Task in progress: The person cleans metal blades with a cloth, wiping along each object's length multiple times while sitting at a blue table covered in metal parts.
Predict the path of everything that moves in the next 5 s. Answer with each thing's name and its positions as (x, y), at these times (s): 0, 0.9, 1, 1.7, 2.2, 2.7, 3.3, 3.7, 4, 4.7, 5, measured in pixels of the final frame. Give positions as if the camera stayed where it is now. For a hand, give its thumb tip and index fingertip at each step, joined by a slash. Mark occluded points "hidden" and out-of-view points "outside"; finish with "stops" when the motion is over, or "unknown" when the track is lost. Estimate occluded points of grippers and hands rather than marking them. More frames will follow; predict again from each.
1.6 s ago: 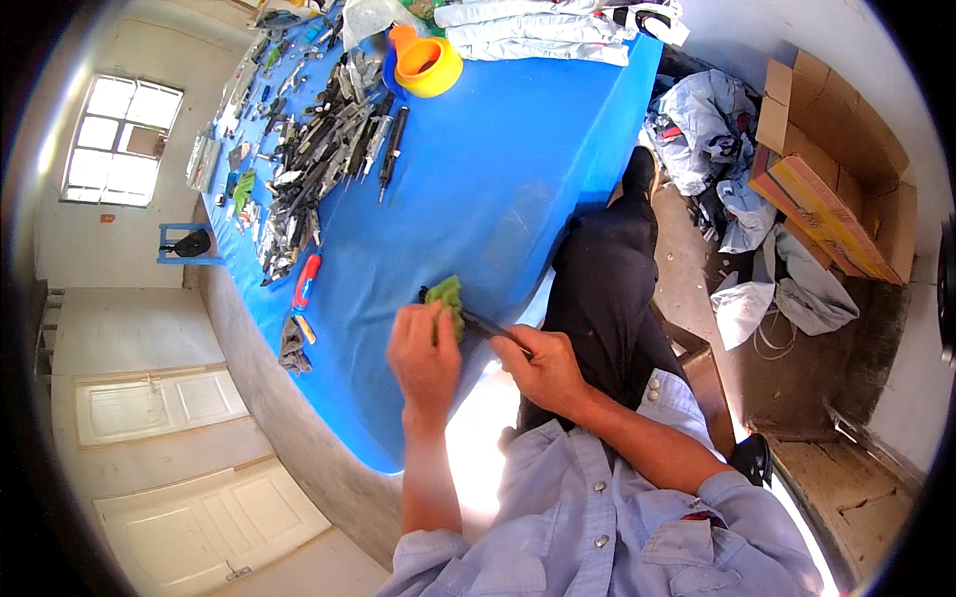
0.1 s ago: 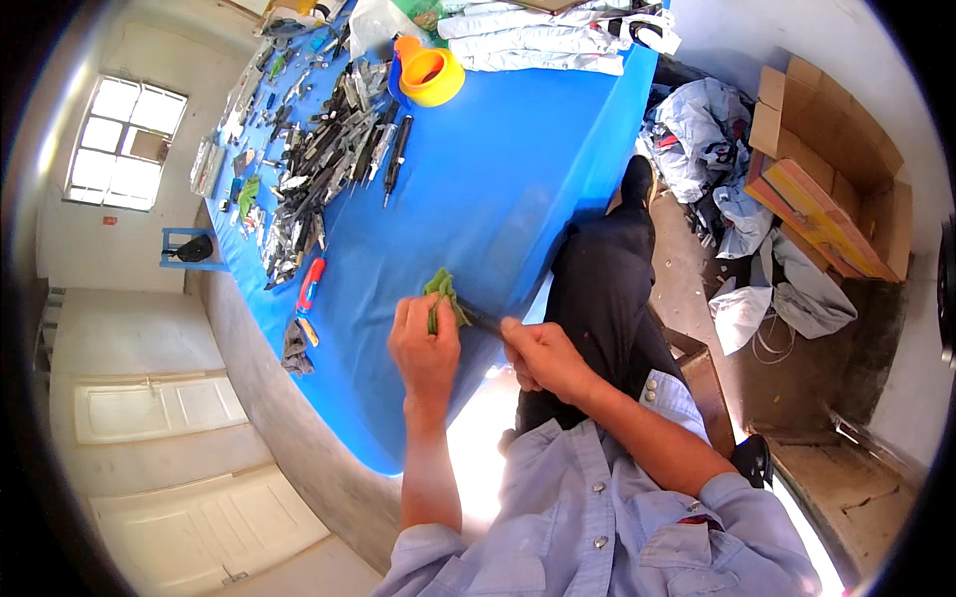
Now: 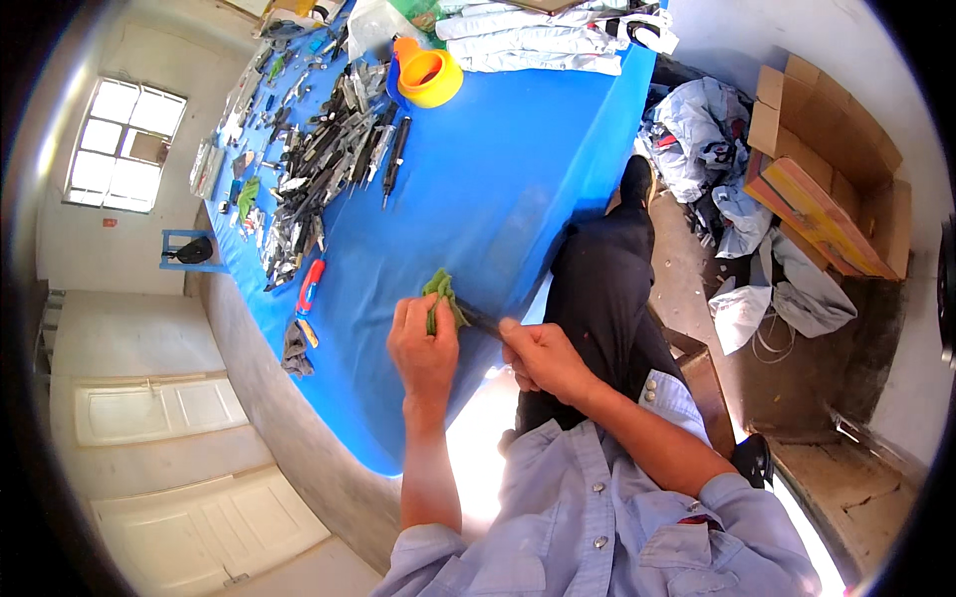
green cloth: (441, 294) (491, 316) (497, 320) (506, 326) (443, 297) (478, 315) (420, 303) (450, 303) (406, 307) (406, 231) (390, 248)
long black metal blade: (480, 319) (468, 308) (471, 310) (476, 314) (482, 321) (478, 314) (477, 316) (486, 328) (487, 318) (395, 224) (409, 233)
left hand: (439, 302)/(436, 300) (502, 338)/(500, 332) (511, 346)/(507, 339) (518, 352)/(515, 349) (436, 288)/(430, 285) (474, 329)/(470, 319) (403, 281)/(399, 278) (449, 313)/(448, 307) (388, 299)/(385, 296) (420, 243)/(411, 241) (379, 241)/(373, 241)
right hand: (501, 325)/(507, 362) (510, 349)/(508, 325) (511, 350)/(508, 328) (512, 353)/(515, 342) (503, 354)/(504, 327) (503, 351)/(505, 330) (504, 343)/(510, 340) (505, 347)/(509, 337) (518, 337)/(521, 339) (440, 229)/(456, 246) (430, 237)/(451, 252)

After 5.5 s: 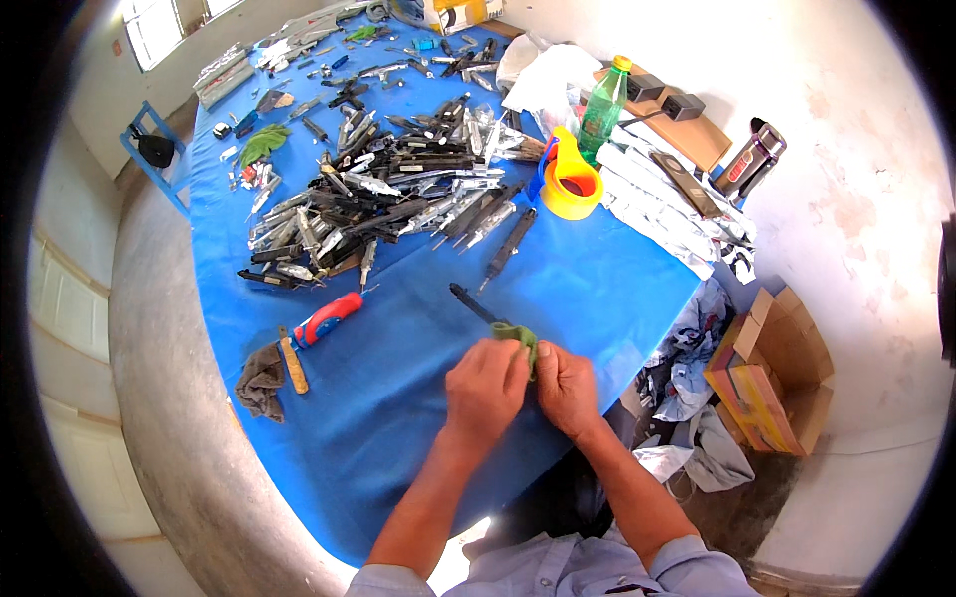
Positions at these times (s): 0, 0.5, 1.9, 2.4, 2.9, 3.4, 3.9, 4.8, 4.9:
green cloth: (517, 339) (526, 338) (478, 329) (446, 333) (528, 347) (484, 331) (446, 332) (501, 331) (491, 328)
long black metal blade: (485, 313) (497, 310) (501, 339) (489, 341) (495, 313) (503, 337) (492, 340) (483, 314) (476, 311)
left hand: (517, 352)/(514, 348) (527, 355)/(522, 350) (475, 328)/(469, 325) (427, 310)/(423, 313) (532, 360)/(526, 357) (482, 332)/(477, 327) (428, 309)/(424, 312) (501, 341)/(496, 338) (493, 336)/(488, 333)

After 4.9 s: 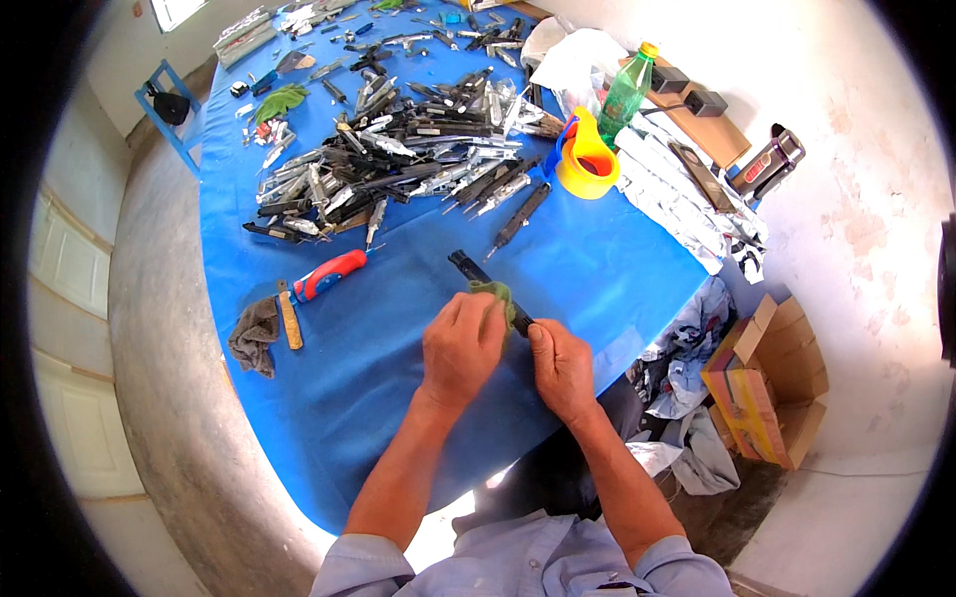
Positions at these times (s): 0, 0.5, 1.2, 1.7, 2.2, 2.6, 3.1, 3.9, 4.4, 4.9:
green cloth: (494, 297) (456, 293) (489, 300) (519, 312) (465, 293) (488, 298) (465, 302) (405, 273) (432, 309) (468, 355)
long black metal blade: (481, 279) (496, 299) (505, 314) (481, 295) (496, 313) (512, 321) (495, 307) (544, 369) stops
left hand: (496, 305)/(491, 302) (445, 278)/(438, 275) (486, 302)/(482, 298) (523, 328)/(520, 321) (460, 288)/(455, 285) (490, 300)/(484, 297) (458, 290)/(453, 287) (403, 249)/(395, 239) (489, 357)/(469, 340) (559, 374)/(545, 355)
right hand: (535, 329)/(530, 331) (532, 330)/(528, 331) (527, 335)/(524, 325) (532, 331)/(531, 313) (524, 339)/(525, 323) (529, 336)/(530, 322) (529, 333)/(525, 320) (557, 394)/(549, 386) (467, 337)/(464, 328) (497, 346)/(493, 346)

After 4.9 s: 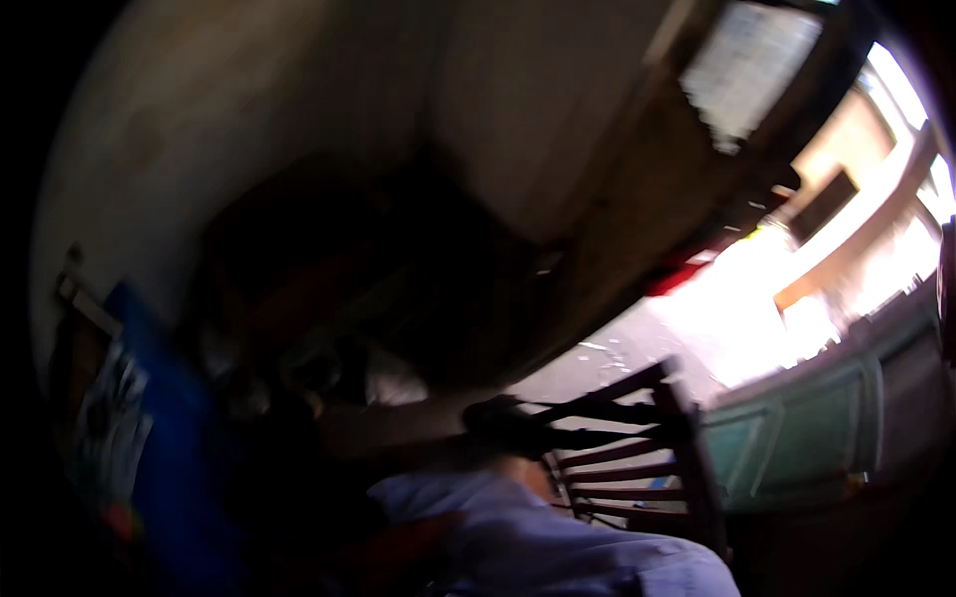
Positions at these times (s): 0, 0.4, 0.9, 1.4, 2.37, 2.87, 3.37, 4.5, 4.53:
green cloth: outside outside (268, 594) outside outside (274, 590) outside stops
long black metal blade: (247, 579) (246, 575) outside outside outside outside outside outside outside
left hand: (242, 593)/(236, 594) outside (279, 596)/(273, 595) outside outside (283, 594)/(280, 594) outside stops
right hand: (264, 579)/(268, 577) (275, 576)/(279, 580) (292, 591)/(288, 588) (292, 593)/(291, 593) (297, 596)/(284, 587) (302, 596)/(292, 587) outside/(287, 592) (290, 590)/(282, 583) (290, 589)/(282, 582)

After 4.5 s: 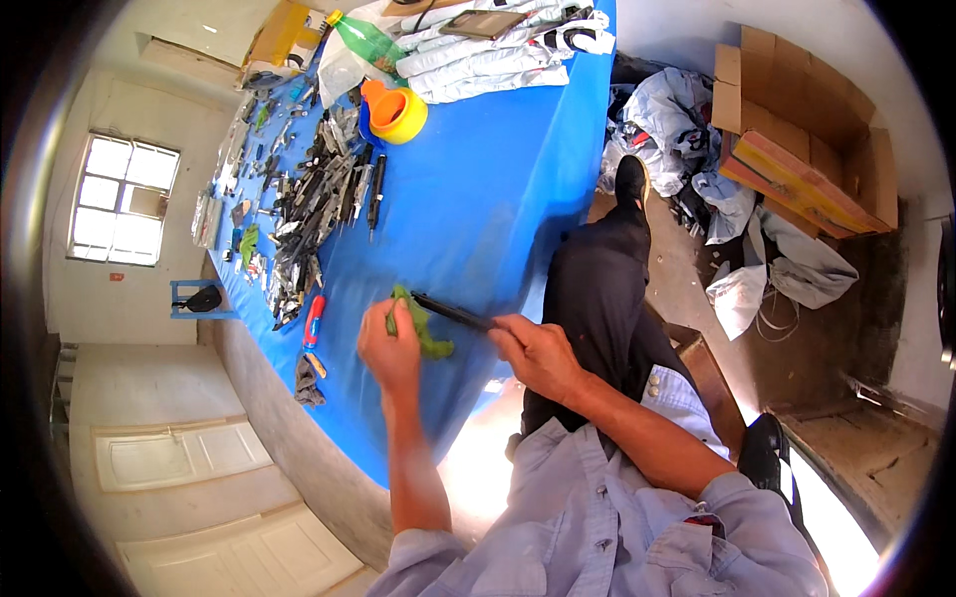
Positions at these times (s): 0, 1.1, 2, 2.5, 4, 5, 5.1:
green cloth: (418, 325) (450, 313) (449, 320) (400, 323) (414, 300) (460, 299) (449, 293)
long black metal blade: (459, 313) (476, 324) (477, 323) (460, 324) (484, 308) (507, 319) (509, 316)
left hand: (403, 307)/(401, 305) (444, 313)/(439, 310) (439, 319)/(436, 318) (379, 303)/(378, 305) (412, 303)/(406, 307) (470, 319)/(467, 312) (460, 304)/(456, 300)
right hand: (494, 337)/(495, 323) (499, 334)/(502, 341) (503, 332)/(510, 348) (512, 330)/(513, 345) (527, 319)/(519, 343) (534, 324)/(529, 349) (538, 325)/(533, 348)

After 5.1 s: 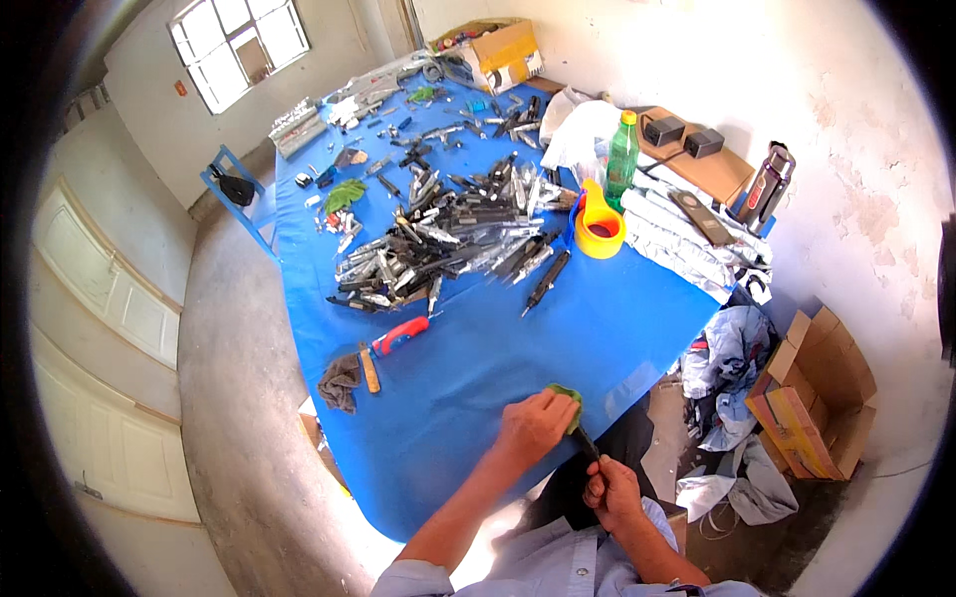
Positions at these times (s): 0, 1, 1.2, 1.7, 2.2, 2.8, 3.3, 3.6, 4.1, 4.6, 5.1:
green cloth: (568, 401) (559, 400) (561, 408) (555, 400) (545, 400) (563, 393) (581, 420) (548, 427) (568, 428) (570, 415) (564, 425)
long black metal blade: (584, 439) (568, 433) (570, 440) (570, 424) (568, 420) (594, 421) (590, 414) (575, 414) (563, 408) (556, 402) (559, 409)
left hand: (571, 414)/(571, 410) (560, 402)/(555, 397) (566, 421)/(563, 415) (556, 410)/(552, 410) (543, 410)/(541, 403) (576, 433)/(579, 408) (580, 428)/(582, 411) (551, 432)/(548, 420) (566, 436)/(564, 421) (567, 430)/(574, 419) (563, 427)/(558, 420)
right hand: (603, 456)/(591, 472) (575, 451)/(578, 446) (576, 451)/(578, 450) (584, 448)/(586, 449) (585, 444)/(585, 450) (601, 440)/(603, 449) (607, 440)/(611, 435) (595, 444)/(597, 444) (584, 452)/(586, 451) (580, 442)/(579, 451) (582, 442)/(579, 453)

